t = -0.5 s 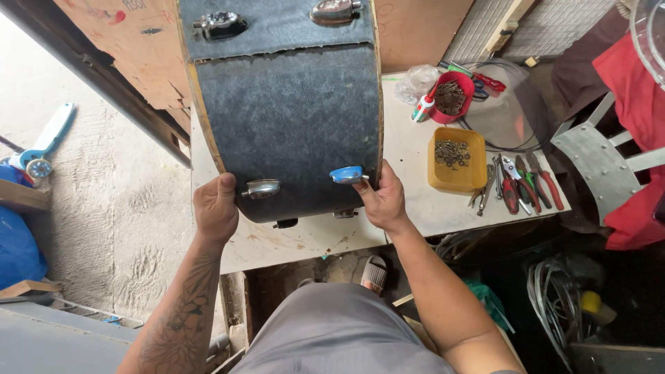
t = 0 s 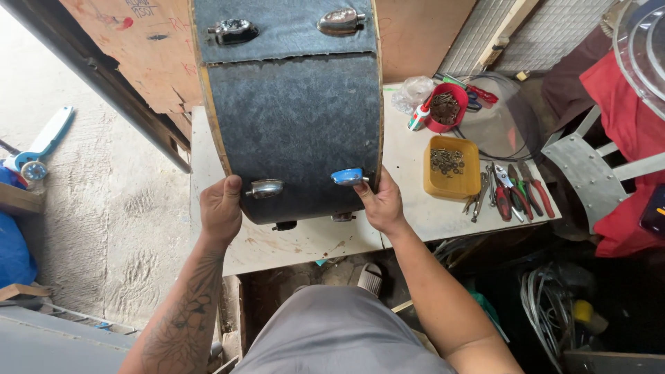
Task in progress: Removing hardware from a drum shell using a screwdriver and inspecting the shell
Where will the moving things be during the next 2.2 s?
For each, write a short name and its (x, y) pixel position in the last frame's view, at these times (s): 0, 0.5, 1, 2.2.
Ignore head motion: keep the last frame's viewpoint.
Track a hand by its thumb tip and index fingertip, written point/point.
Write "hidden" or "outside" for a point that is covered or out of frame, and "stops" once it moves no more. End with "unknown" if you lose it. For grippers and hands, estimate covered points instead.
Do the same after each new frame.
dark gray wooden drum shell: (291, 109) (290, 113) (312, 126) (295, 132)
left hand: (232, 177)/(242, 198) (259, 133)/(258, 139) (373, 130)/(358, 143) (412, 148)/(400, 143)
right hand: (352, 176)/(356, 173) (352, 218)/(366, 189) (364, 240)/(408, 205) (490, 221)/(489, 207)

